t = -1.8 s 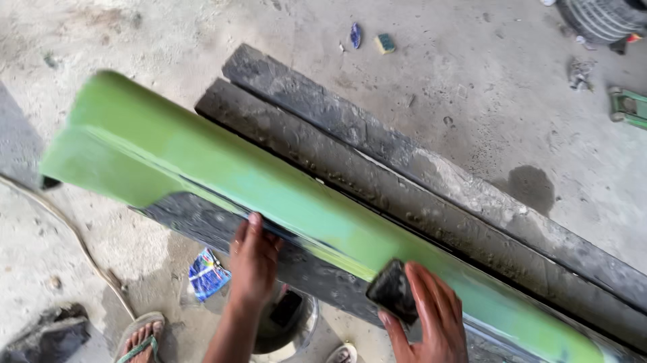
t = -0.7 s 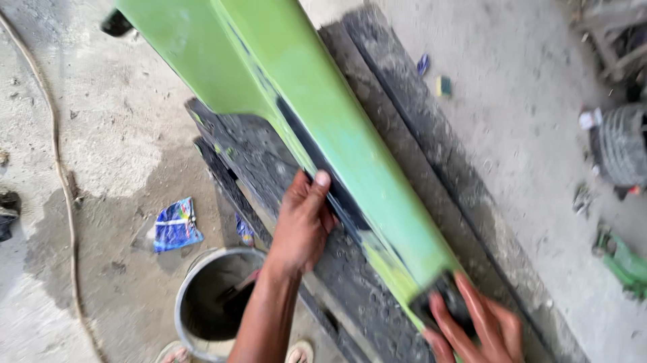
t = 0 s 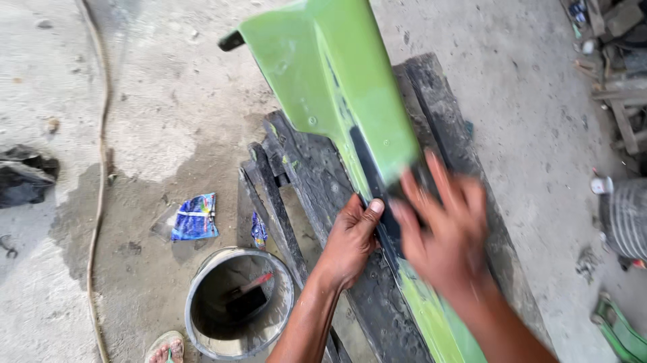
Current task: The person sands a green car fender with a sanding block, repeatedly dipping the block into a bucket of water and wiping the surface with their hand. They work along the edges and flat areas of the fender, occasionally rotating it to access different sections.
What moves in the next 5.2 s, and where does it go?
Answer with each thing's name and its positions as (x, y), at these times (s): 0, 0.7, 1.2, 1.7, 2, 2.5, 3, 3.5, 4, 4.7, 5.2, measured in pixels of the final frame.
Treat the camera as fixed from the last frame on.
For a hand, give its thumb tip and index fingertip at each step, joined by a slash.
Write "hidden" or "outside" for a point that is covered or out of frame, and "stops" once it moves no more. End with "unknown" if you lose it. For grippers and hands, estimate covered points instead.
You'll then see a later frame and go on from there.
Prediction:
green car fender panel: (382, 151) (394, 189) (398, 187) (393, 184) (368, 119) (377, 144) (417, 221) (421, 231) (424, 225) (351, 156) (374, 183)
black sanding block: (414, 187) (441, 228) (459, 247) (447, 244) (390, 151) (398, 175) (444, 257) (444, 275) (454, 266) (388, 135) (340, 35)
left hand: (382, 207)/(385, 210) (376, 210)/(379, 214) (375, 209)/(380, 202) (373, 206)/(379, 198) (383, 207)/(387, 211) (379, 212)/(384, 197) (384, 217)/(389, 207) (381, 209)/(388, 200) (386, 212)/(390, 202) (374, 221)/(379, 214) (381, 210)/(389, 205)
right hand: (398, 208)/(404, 177) (427, 256)/(431, 217) (447, 270)/(452, 231) (431, 265)/(437, 228) (375, 175)/(382, 148) (379, 195)/(383, 168) (424, 281)/(431, 250) (424, 303)/(428, 269) (439, 290)/(445, 258) (372, 163)/(380, 136) (330, 66)/(332, 28)

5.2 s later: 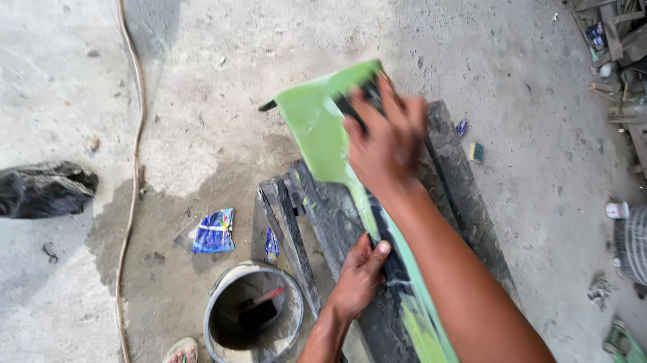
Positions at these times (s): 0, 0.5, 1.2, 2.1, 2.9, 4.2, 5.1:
green car fender panel: (382, 222) (390, 201) (364, 163) (351, 156) (365, 155) (330, 138) (359, 157)
black sanding block: (362, 101) (437, 244) (389, 178) (372, 147) (373, 174) (353, 81) (378, 80)
left hand: (387, 248)/(394, 243) (333, 180)/(330, 179) (314, 157)/(328, 147) (322, 154)/(333, 144) (321, 156)/(331, 147) (332, 155)/(339, 143) (334, 157)/(337, 145)
right hand: (351, 124)/(355, 95) (424, 265)/(430, 242) (376, 194)/(382, 176) (359, 169)/(362, 145) (357, 195)/(363, 173) (335, 107)/(345, 75) (361, 97)/(376, 77)

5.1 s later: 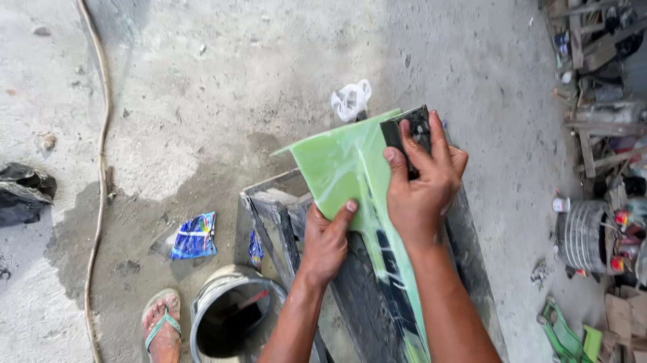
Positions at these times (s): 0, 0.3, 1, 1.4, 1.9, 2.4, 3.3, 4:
black sanding block: (408, 136) (410, 158) (414, 167) (406, 197) (411, 210) (413, 223) (410, 216) (403, 187)
left hand: (354, 207)/(354, 190) (361, 204)/(357, 193) (342, 189)/(360, 182) (340, 188)/(351, 179) (340, 193)/(351, 183) (340, 190)/(346, 177) (347, 193)/(353, 177) (348, 192)/(354, 176)
right hand: (390, 153)/(405, 130) (392, 179)/(406, 158) (399, 185)/(411, 167) (391, 217)/(403, 192) (398, 230)/(412, 211) (400, 243)/(410, 226) (394, 234)/(408, 216) (389, 203)/(398, 190)

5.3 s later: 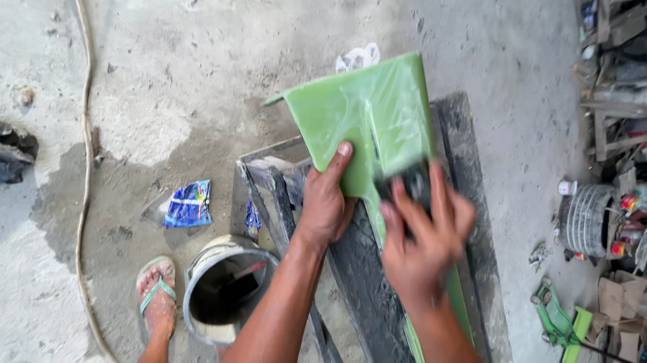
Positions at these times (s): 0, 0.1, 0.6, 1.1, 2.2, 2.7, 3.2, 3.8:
green car fender panel: (382, 161) (376, 147) (403, 179) (403, 174) (386, 162) (399, 178) (401, 176) (396, 175)
black sanding block: (406, 189) (399, 170) (414, 235) (430, 228) (420, 76) (429, 31) (438, 50) (433, 80)
left hand: (348, 151)/(355, 135) (344, 144)/(349, 131) (339, 140)/(342, 122) (344, 148)/(349, 135) (344, 158)/(348, 141) (343, 155)/(347, 137) (345, 157)/(350, 141) (348, 148)/(354, 144)
right hand: (387, 207)/(397, 189) (383, 195)/(391, 174) (394, 259)/(405, 237) (414, 252)/(423, 232) (405, 106)/(408, 91) (433, 52)/(423, 51) (435, 70)/(443, 48) (420, 102)/(427, 91)

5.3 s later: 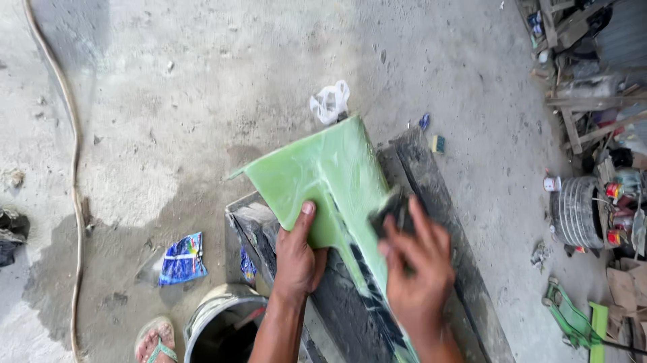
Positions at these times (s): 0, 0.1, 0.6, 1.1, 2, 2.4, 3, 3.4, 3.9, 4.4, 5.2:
green car fender panel: (359, 217) (355, 212) (362, 227) (352, 216) (327, 201) (355, 213) (352, 214) (365, 214) (370, 229) (439, 268) (433, 243)
black sanding block: (392, 217) (389, 232) (398, 200) (383, 182) (346, 178) (369, 111) (368, 136) (379, 123) (399, 138) (482, 232) (480, 233)
left hand: (310, 212)/(315, 194) (312, 211)/(316, 194) (310, 207)/(312, 199) (316, 206)/(319, 198) (318, 210)/(320, 190) (325, 207)/(329, 191) (324, 205)/(325, 198) (323, 203)/(323, 197) (315, 207)/(317, 199) (399, 204)/(367, 154) (484, 331)/(456, 278)
right hand: (384, 247)/(384, 241) (382, 261)/(388, 241) (390, 228)/(392, 216) (377, 207)/(372, 209) (336, 205)/(337, 187) (359, 133)/(365, 122) (362, 159)/(359, 156) (379, 139)/(379, 130) (402, 150)/(405, 138) (474, 246)/(490, 229) (474, 244)/(485, 231)

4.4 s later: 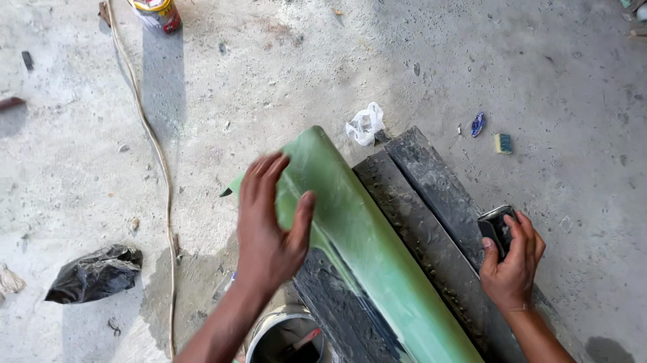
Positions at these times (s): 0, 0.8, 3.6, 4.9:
green car fender panel: (369, 257) (382, 237) (367, 247) (367, 247)
off-white cloth rag: hidden hidden (388, 305) (311, 312)
left hand: (310, 200)/(289, 162) (459, 331)/(443, 278) (452, 355)/(431, 322) outside/(355, 359)

